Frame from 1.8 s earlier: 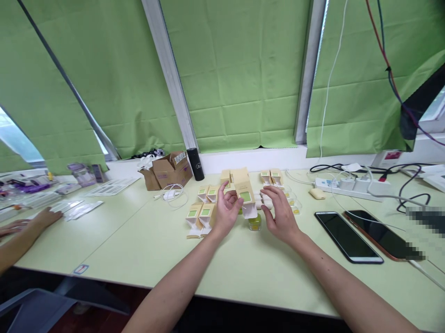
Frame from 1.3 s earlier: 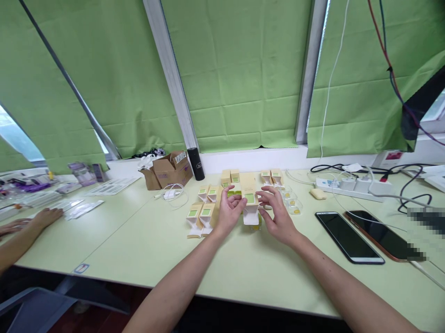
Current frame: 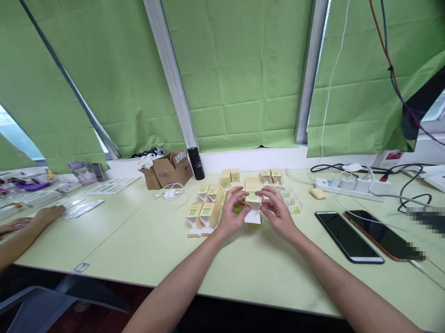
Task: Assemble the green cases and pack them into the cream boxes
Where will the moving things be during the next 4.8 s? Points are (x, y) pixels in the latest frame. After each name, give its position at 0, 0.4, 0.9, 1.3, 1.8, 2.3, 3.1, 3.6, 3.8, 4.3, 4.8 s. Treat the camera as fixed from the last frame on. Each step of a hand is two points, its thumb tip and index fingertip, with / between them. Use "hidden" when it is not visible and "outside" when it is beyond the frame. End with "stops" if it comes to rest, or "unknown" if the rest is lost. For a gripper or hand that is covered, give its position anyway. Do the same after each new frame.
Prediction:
left hand: (250, 207)/(249, 196) (248, 203)/(246, 195) (250, 204)/(247, 196) (251, 205)/(249, 197) (251, 206)/(249, 197) (254, 218)/(252, 191) (251, 209)/(247, 192) unknown

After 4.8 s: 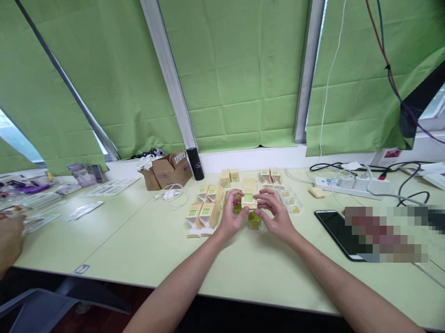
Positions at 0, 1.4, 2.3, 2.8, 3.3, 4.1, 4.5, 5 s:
cream cardboard box with green label: (248, 196) (248, 196) (240, 190) (240, 193) (243, 206) (246, 218) stops
left hand: (249, 206)/(243, 197) (250, 206)/(244, 197) (243, 201)/(233, 188) (241, 199)/(234, 188) (242, 213)/(240, 198) (241, 213)/(241, 209) (241, 207)/(245, 205) (237, 213)/(242, 198)
right hand: (256, 209)/(254, 198) (257, 206)/(254, 198) (252, 221)/(245, 201) (255, 217)/(251, 207) (262, 219)/(260, 213) stops

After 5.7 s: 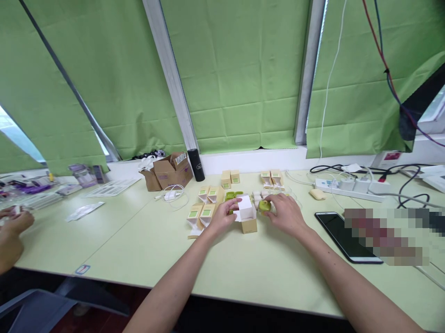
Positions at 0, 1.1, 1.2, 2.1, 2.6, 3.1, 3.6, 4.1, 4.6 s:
assembled green case: (264, 207) (256, 204) (254, 205) (251, 214) (250, 215) (250, 216) (250, 217) stops
right hand: (268, 211)/(266, 204) (260, 207)/(257, 197) (259, 208)/(256, 198) (255, 220)/(252, 211) (255, 212)/(252, 214) (254, 210)/(250, 213) (254, 211)/(250, 215) (253, 213)/(248, 217) (261, 208)/(256, 207)

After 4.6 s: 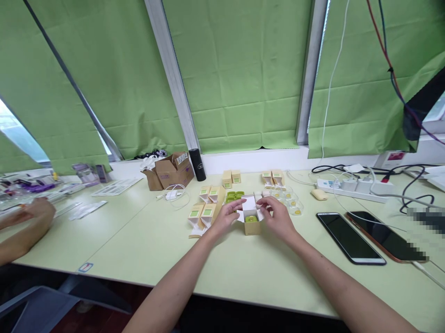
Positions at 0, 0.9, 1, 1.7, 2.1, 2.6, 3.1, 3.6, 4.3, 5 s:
left hand: (240, 218)/(248, 201) (244, 216)/(247, 201) (245, 215)/(246, 202) (250, 214)/(246, 202) (251, 216)/(245, 203) (251, 216)/(245, 202) (251, 215)/(243, 201) (251, 215)/(244, 205) (250, 215)/(246, 210) (251, 215)/(246, 211)
right hand: (262, 208)/(257, 207) (262, 210)/(259, 203) (261, 209)/(259, 203) (262, 211)/(260, 201) (259, 209)/(260, 202) (254, 211)/(257, 204) (252, 213)/(256, 204) (252, 213)/(255, 204) (253, 212)/(255, 204) (256, 217)/(252, 205)

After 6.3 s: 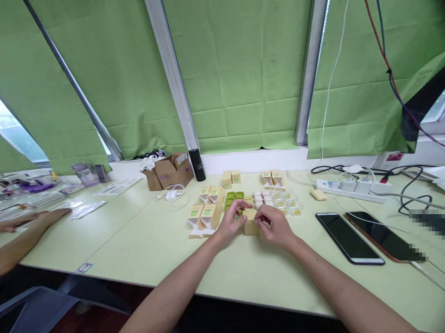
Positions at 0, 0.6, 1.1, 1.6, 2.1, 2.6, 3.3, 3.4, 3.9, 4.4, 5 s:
cream cardboard box with green label: (251, 223) (251, 223) (251, 223) (250, 222) (252, 219) (252, 219) (253, 219) (251, 215) (239, 181) (240, 184) hidden
left hand: (250, 216)/(248, 207) (249, 219)/(249, 206) (249, 218)/(248, 206) (243, 213)/(243, 204) (237, 210)/(238, 204) (240, 212)/(243, 204) (253, 221)/(258, 204) (250, 215)/(257, 199) (238, 181)/(241, 172) (237, 185)/(240, 176) (245, 194)/(242, 187)
right hand: (258, 221)/(258, 224) (260, 223)/(262, 226) (263, 223)/(259, 218) (260, 225)/(258, 215) (266, 213)/(262, 208) (268, 222)/(265, 223) (270, 226)/(266, 225) (270, 226)/(266, 225) (268, 225)/(265, 225) (265, 225)/(265, 224) (261, 225)/(263, 220)

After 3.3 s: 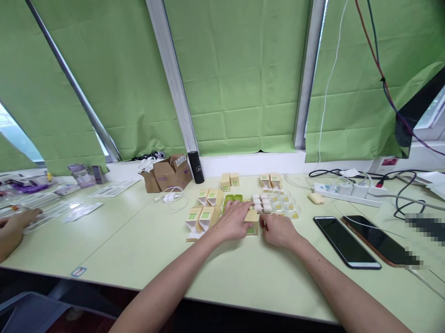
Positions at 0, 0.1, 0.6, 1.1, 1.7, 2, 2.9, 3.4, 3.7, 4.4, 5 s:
cream cardboard box with green label: (252, 222) (250, 218) (238, 184) (238, 187) hidden hidden hidden (234, 184) stops
green case shell: hidden hidden (238, 212) (238, 212) (238, 212) (238, 212) (238, 212) (238, 212) (238, 212) (239, 213) (250, 214)
left hand: (251, 225)/(257, 207) (249, 219)/(255, 202) (237, 184)/(239, 174) (236, 188)/(239, 179) (244, 197)/(241, 189) (243, 195)/(240, 188) (242, 193)/(239, 185) (234, 197)/(236, 193) (231, 214)/(231, 216) (233, 216)/(234, 220) (242, 222)/(246, 225)
right hand: (268, 229)/(264, 228) (268, 229)/(264, 228) (267, 229)/(263, 228) (263, 228)/(263, 228) (260, 228)/(261, 223) (258, 229)/(262, 225) (259, 229)/(263, 229) (259, 229)/(263, 229) (259, 229)/(263, 229) (259, 229)/(262, 229) (260, 221)/(257, 211)

